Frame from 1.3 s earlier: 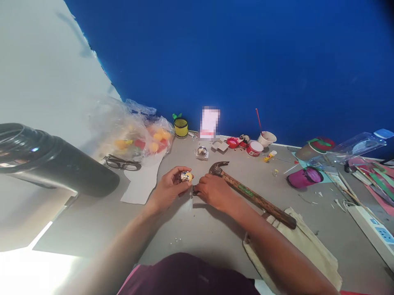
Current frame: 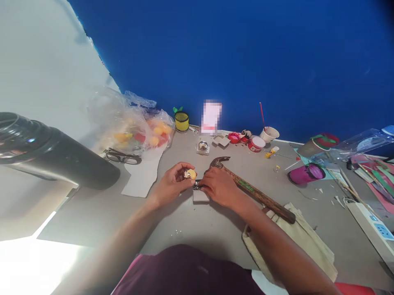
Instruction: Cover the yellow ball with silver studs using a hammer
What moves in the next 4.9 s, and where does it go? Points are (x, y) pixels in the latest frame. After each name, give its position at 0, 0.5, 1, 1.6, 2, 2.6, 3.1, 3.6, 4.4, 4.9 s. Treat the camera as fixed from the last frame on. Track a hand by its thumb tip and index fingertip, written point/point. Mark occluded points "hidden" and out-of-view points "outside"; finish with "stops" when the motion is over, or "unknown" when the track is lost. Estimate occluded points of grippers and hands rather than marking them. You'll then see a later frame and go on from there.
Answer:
yellow ball with silver studs: (189, 175) (189, 175) (189, 175) (191, 175) (191, 175) (190, 187) (185, 181) (187, 180) (190, 181) (193, 179)
left hand: (196, 180)/(194, 171) (196, 180)/(193, 171) (196, 180)/(194, 171) (196, 180)/(193, 171) (197, 182)/(196, 172) (201, 185)/(201, 184) (199, 180)/(196, 184) (199, 180)/(195, 185) (198, 186)/(202, 176) (198, 189)/(202, 171)
right hand: (201, 187)/(200, 187) (203, 184)/(203, 186) (198, 183)/(201, 184) (197, 181)/(200, 180) (203, 172)/(204, 177) (200, 176)/(200, 181) (199, 177)/(198, 177) (197, 181)/(198, 181) (204, 176)/(206, 177) (204, 176)/(206, 174)

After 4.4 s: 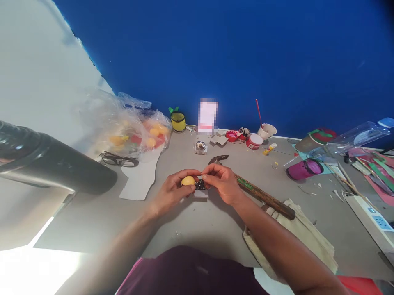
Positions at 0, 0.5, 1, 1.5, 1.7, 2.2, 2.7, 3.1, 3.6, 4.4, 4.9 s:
claw hammer with wooden handle: (249, 188) (249, 188) (249, 188) (249, 188) (249, 188) (249, 188) (249, 188) (249, 188) (248, 187) (230, 168) (231, 164)
yellow ball with silver studs: (188, 182) (191, 179) (189, 177) (190, 182) (191, 182) (191, 184) (191, 184) (191, 184) (188, 181) (184, 176) (185, 174)
left hand: (196, 187)/(200, 176) (196, 189)/(200, 171) (193, 183)/(194, 168) (191, 188)/(196, 182) (191, 189)/(195, 181) (192, 190)/(195, 186) (190, 190)/(193, 188) (190, 190)/(192, 189) (194, 187)/(195, 179) (191, 181)/(192, 177) (192, 180)/(192, 172)
right hand: (201, 177)/(205, 177) (202, 176)/(204, 174) (197, 182)/(198, 182) (195, 186)/(196, 186) (195, 187)/(195, 186) (194, 190)/(194, 189) (194, 189)/(194, 189) (196, 187)/(194, 189) (221, 173)/(226, 168) (212, 171)/(214, 171) (217, 167)/(219, 164)

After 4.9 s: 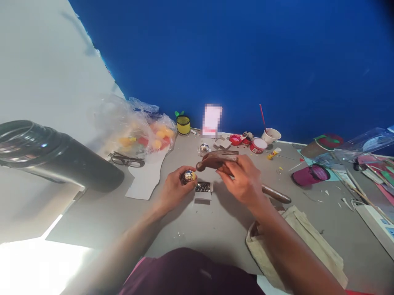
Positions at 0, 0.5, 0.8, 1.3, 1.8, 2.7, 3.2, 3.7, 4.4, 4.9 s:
claw hammer with wooden handle: (235, 167) (237, 170) (235, 168) (250, 191) (254, 193) stops
yellow ball with silver studs: (189, 175) (189, 177) (189, 175) (187, 177) (188, 177) (187, 178) (187, 179) (189, 179) (191, 182) (194, 185)
left hand: (196, 182)/(196, 174) (195, 183)/(197, 176) (195, 183)/(197, 174) (193, 183)/(195, 174) (194, 182)/(195, 174) (194, 184)/(196, 175) (194, 184)/(195, 176) (195, 185)/(197, 177) (195, 187)/(197, 180) (196, 191)/(200, 185)
right hand: (220, 169)/(222, 167) (219, 173)/(221, 173) (220, 170)/(222, 170) (224, 173)/(227, 173) (202, 186)/(203, 189) (208, 189)/(205, 189) (204, 181)/(204, 182) (207, 176)/(207, 176) (206, 181)/(206, 180) (198, 190)/(200, 189)

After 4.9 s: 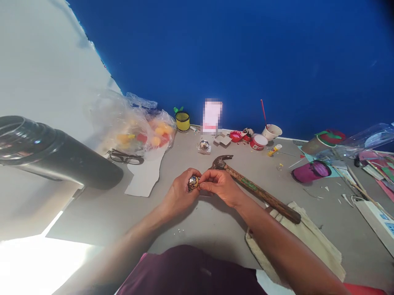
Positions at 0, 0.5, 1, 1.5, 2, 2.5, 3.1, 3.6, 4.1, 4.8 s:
yellow ball with silver studs: (193, 182) (194, 183) (195, 183) (193, 181) (193, 182) (194, 183) (195, 185) (192, 181) (185, 175) (186, 178)
left hand: (196, 188)/(200, 182) (196, 189)/(200, 184) (197, 187)/(200, 183) (195, 187)/(197, 182) (197, 186)/(197, 182) (197, 189)/(199, 185) (199, 192)/(200, 188) (200, 187)/(200, 181) (196, 181)/(193, 174) (197, 182)/(194, 177)
right hand: (198, 187)/(199, 185) (198, 188)/(200, 186) (198, 188)/(201, 187) (200, 184)/(200, 182) (196, 186)/(200, 185) (195, 188)/(201, 185) (198, 191)/(205, 184) (213, 169)/(218, 170) (208, 182)/(209, 182) (199, 187)/(202, 187)

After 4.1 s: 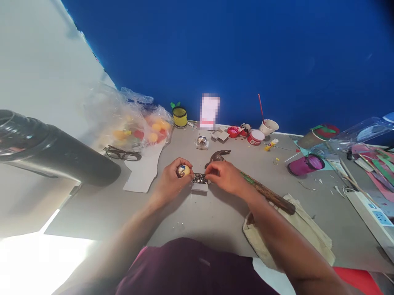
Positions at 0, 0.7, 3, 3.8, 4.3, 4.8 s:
yellow ball with silver studs: (183, 170) (184, 173) hidden (190, 171) (192, 172) (193, 173)
right hand: (206, 177)/(207, 177) (197, 182)/(200, 182) (199, 178)/(195, 178) (199, 174)/(198, 172) (202, 170)/(203, 172) (197, 176)/(199, 175)

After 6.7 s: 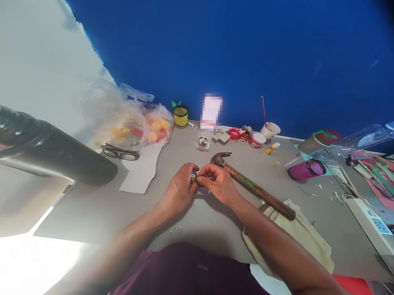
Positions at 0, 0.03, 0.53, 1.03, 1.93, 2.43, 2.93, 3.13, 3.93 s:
claw hammer with wooden handle: (250, 186) (250, 186) (250, 186) (237, 163) (230, 170) (249, 177) (245, 175) (247, 174) (247, 179)
yellow ball with silver studs: (193, 176) (193, 176) (191, 175) (186, 168) (187, 170) (194, 178) stops
left hand: (194, 181)/(198, 174) (194, 181)/(198, 174) (200, 182)/(199, 173) (192, 174)/(193, 165) (191, 176)/(195, 159) (200, 180)/(200, 185) (202, 178)/(200, 185) (202, 178)/(202, 185) (197, 178)/(203, 183)
right hand: (197, 180)/(199, 178) (196, 180)/(199, 178) (214, 167)/(217, 166) (229, 162)/(228, 159) (219, 167)/(217, 166) (224, 171)/(225, 166) stops

